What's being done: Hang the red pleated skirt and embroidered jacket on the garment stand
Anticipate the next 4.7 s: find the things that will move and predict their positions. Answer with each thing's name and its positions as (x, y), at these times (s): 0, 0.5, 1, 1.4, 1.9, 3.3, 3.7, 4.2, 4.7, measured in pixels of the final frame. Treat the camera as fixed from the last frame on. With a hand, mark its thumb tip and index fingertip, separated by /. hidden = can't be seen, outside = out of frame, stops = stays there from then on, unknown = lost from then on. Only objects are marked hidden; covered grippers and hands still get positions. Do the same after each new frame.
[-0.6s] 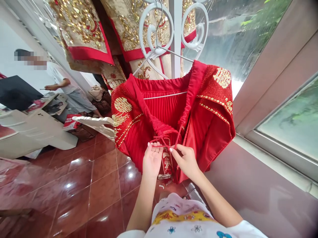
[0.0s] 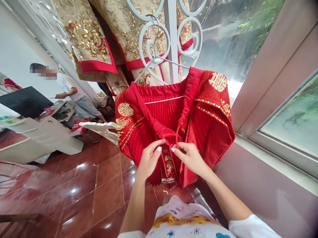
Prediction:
red pleated skirt: (173, 132) (173, 139) (170, 136) (171, 138) (172, 139) (167, 139) stops
left hand: (160, 146)/(164, 144) (171, 137)/(179, 136) (125, 123)/(125, 133) (161, 126)/(162, 127) (170, 118)/(168, 120) (167, 88)/(164, 91) (168, 95)/(167, 96) (154, 103)/(154, 104) (158, 99)/(154, 97)
right hand: (172, 148)/(179, 157) (174, 137)/(171, 144) (203, 114)/(198, 117) (189, 120)/(187, 122) (178, 111)/(181, 114) (171, 91)/(167, 92) (171, 91)/(166, 91) (187, 93)/(185, 94) (182, 99)/(185, 99)

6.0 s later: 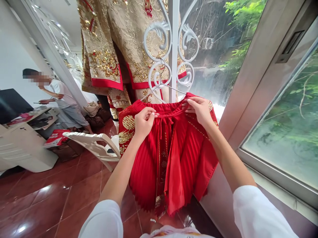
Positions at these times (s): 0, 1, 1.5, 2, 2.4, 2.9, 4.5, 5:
red pleated skirt: (168, 152) (166, 146) (169, 141) (168, 139) (169, 141) (170, 141) (169, 146) (168, 151)
left hand: (153, 113)/(154, 112) (166, 117)/(168, 116) (167, 148)/(166, 141) (158, 155)/(162, 150) (160, 157)/(163, 151) (166, 157)/(164, 151) (168, 157)/(169, 158) (129, 121)/(132, 120)
right hand: (186, 99)/(187, 102) (171, 127)/(172, 132) (178, 150)/(179, 143) (169, 152)/(168, 153) (169, 150)/(166, 151) (165, 148)/(165, 152) (166, 126)/(166, 128) unknown

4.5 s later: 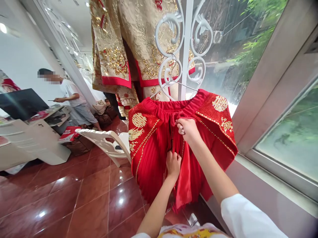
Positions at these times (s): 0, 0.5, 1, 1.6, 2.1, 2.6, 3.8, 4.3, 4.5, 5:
red pleated skirt: (178, 145) (178, 150) (177, 152) (170, 157) (169, 154) stops
left hand: (176, 156)/(177, 157) (140, 119)/(141, 119) (140, 109)/(139, 110) (132, 101)/(137, 106) (209, 163)/(214, 162) outside unknown

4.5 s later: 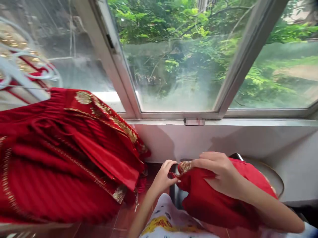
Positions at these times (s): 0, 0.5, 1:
red jacket with gold embroidery: (224, 195) (130, 207) outside
left hand: (179, 178)/(179, 166) outside unknown
right hand: (201, 167)/(189, 169) (61, 216)/(37, 220) outside

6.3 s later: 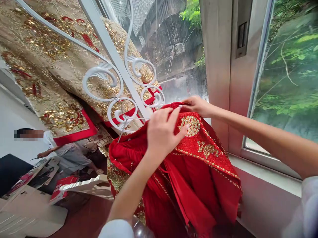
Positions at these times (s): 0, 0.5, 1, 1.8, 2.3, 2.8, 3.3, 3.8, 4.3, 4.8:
red pleated skirt: (179, 182) (173, 184) (166, 207) (167, 201) (154, 208) stops
red jacket with gold embroidery: (122, 182) (122, 174) (170, 151) (165, 167) (154, 174) (154, 175) (150, 180) (155, 179) (159, 179) (157, 181)
left hand: (182, 126)/(177, 113) (182, 121)/(178, 114) (167, 166)/(172, 162) (151, 166)/(154, 171) (115, 146)/(113, 142) (115, 142)/(120, 138) (102, 144)/(106, 143) (138, 200)/(141, 205) (159, 193)/(162, 191) (149, 181)/(145, 179)
right hand: (176, 109)/(178, 113) (198, 110)/(200, 110) (164, 166)/(162, 153) (163, 126)/(164, 119) (169, 124)/(166, 116) (171, 124)/(169, 120) (181, 132)/(184, 122) (180, 179)/(184, 184) (157, 186)/(161, 192) (162, 173)/(169, 169)

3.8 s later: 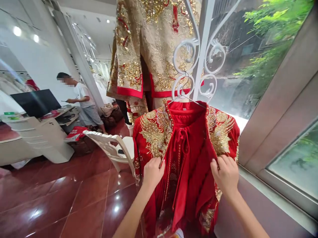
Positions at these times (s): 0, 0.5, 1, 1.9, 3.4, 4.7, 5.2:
red jacket with gold embroidery: (184, 152) (189, 153) (184, 155) (184, 148) (181, 142) (183, 142) (183, 144)
left hand: (163, 161)/(163, 166) (185, 163)/(185, 164) (179, 151)/(173, 149) (180, 158)/(177, 160) (158, 199)/(162, 202) (172, 207)/(172, 206) (181, 208)/(183, 213)
right hand: (210, 160)/(212, 165) (189, 156)/(188, 163) (192, 150)/(197, 150) (192, 157)/(193, 158) (209, 199)/(211, 200) (198, 212)/(196, 209) (190, 214)/(192, 205)

